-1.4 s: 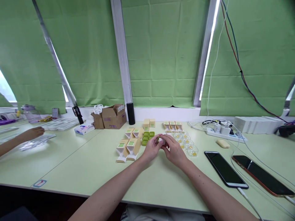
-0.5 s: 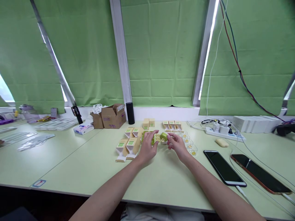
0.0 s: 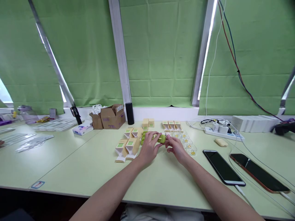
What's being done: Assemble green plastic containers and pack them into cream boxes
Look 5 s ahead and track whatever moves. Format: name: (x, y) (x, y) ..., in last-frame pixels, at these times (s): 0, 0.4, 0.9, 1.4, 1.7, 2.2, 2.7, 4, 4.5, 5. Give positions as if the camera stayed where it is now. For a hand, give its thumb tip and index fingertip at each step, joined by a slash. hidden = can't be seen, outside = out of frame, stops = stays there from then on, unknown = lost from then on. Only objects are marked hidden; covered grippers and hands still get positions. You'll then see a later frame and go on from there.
green lid with gold ring: (162, 139) (160, 138) (154, 134) (153, 133) (153, 134) (152, 133) (152, 133) (155, 135) (158, 138) (159, 141)
clear plastic container base: (193, 151) (193, 151) (194, 152) (195, 152) (184, 154) (168, 147) (164, 142) stops
left hand: (160, 143)/(163, 133) (160, 141)/(159, 134) (157, 134)/(155, 136) (155, 133)/(155, 137) (156, 134)/(156, 137) (154, 133)/(155, 136) (153, 133)/(154, 136) (156, 134)/(156, 138) (159, 137)/(158, 139) (161, 140)/(159, 138)
right hand: (167, 134)/(165, 141) (167, 136)/(164, 141) (173, 140)/(170, 139) (203, 153)/(199, 153) (194, 156)/(189, 158) (167, 151)/(167, 142) (167, 139)/(166, 137) (164, 143)/(165, 136) (162, 143)/(165, 137) (160, 146)/(163, 137)

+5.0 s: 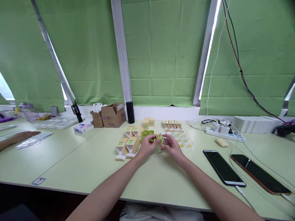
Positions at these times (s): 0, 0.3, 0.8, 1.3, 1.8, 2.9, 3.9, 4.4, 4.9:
green lid with gold ring: (159, 140) (160, 141) (162, 139) (162, 138) (165, 137) (161, 139) (160, 146) stops
clear plastic container base: (163, 142) (162, 142) (162, 143) (162, 143) (167, 141) (162, 142) (160, 151) stops
left hand: (161, 139)/(160, 137) (161, 139)/(159, 136) (160, 140)/(159, 135) (162, 141)/(161, 136) (159, 139)/(160, 135) (163, 144)/(160, 132) (161, 152)/(164, 145) (162, 154)/(165, 145) (161, 142)/(161, 139)
right hand: (161, 145)/(163, 137) (159, 146)/(162, 137) (161, 143)/(164, 136) (162, 142)/(164, 137) (170, 136)/(168, 134) (163, 143)/(168, 133) (171, 138)/(173, 133) (171, 138)/(173, 133) (173, 137)/(174, 132)

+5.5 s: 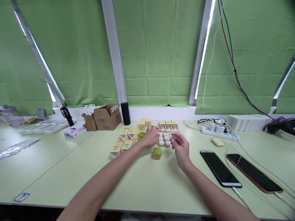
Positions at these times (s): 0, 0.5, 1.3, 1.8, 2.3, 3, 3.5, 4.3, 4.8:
cream box with green label: (162, 125) (163, 125) (162, 128) (164, 136) (164, 136) (159, 143) (155, 131) (162, 136) (162, 136)
left hand: (160, 135)/(163, 133) (167, 131)/(165, 134) (157, 142)/(162, 134) (151, 165)/(158, 158) (161, 142)/(157, 132) (158, 144)/(155, 137) (154, 136)/(152, 127) (158, 140)/(156, 132) (159, 142)/(158, 135)
right hand: (171, 138)/(172, 135) (171, 137)/(173, 135) (171, 132)/(171, 134) (165, 140)/(162, 137) (165, 143)/(164, 132) (173, 138)/(172, 128) (168, 142)/(167, 132) (167, 142)/(165, 134) (165, 144)/(164, 134)

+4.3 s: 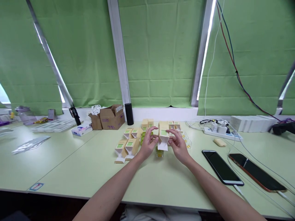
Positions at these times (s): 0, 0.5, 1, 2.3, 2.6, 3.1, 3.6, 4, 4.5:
left hand: (160, 137)/(158, 130) (161, 140)/(161, 133) (161, 139)/(160, 133) (166, 146)/(163, 130) (162, 141)/(160, 131) stops

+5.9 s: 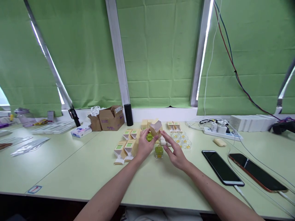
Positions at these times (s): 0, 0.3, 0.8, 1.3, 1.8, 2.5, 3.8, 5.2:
green lid with gold ring: (159, 150) (159, 150) (164, 147) (167, 147) (167, 146) (167, 147) (166, 138) (162, 149)
clear plastic container base: (159, 156) (159, 156) (164, 153) (167, 152) (167, 152) (166, 152) (165, 143) hidden
cream box with green label: (156, 129) (151, 130) (153, 139) (158, 151) (159, 151) (159, 151) (163, 154) (162, 155)
left hand: (158, 135)/(153, 130) (153, 133)/(148, 126) (154, 144)/(153, 136) (156, 156)/(156, 141) (156, 148)/(158, 146) (157, 143)/(159, 140) (158, 151)/(162, 138) (158, 151)/(162, 139)
right hand: (164, 146)/(161, 133) (163, 148)/(159, 142) (166, 152)/(166, 149) (169, 151)/(169, 148) (169, 151)/(169, 148) (169, 151)/(168, 148) (167, 142)/(166, 136) (164, 146)/(163, 149)

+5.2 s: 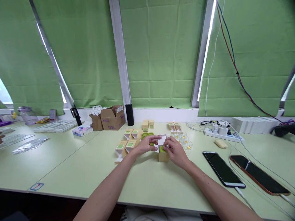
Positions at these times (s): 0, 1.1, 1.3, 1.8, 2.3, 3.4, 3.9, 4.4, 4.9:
left hand: (158, 151)/(162, 139) (159, 147)/(162, 140) (161, 147)/(161, 141) (162, 148)/(160, 141) (162, 148)/(160, 141) (161, 147)/(158, 138) (162, 147)/(162, 146) stops
right hand: (165, 146)/(164, 149) (172, 143)/(169, 139) (171, 144)/(170, 139) (171, 145)/(170, 138) (170, 146)/(169, 138) (165, 147)/(167, 140) (167, 146)/(166, 140) (167, 147)/(166, 145) (167, 150)/(167, 150)

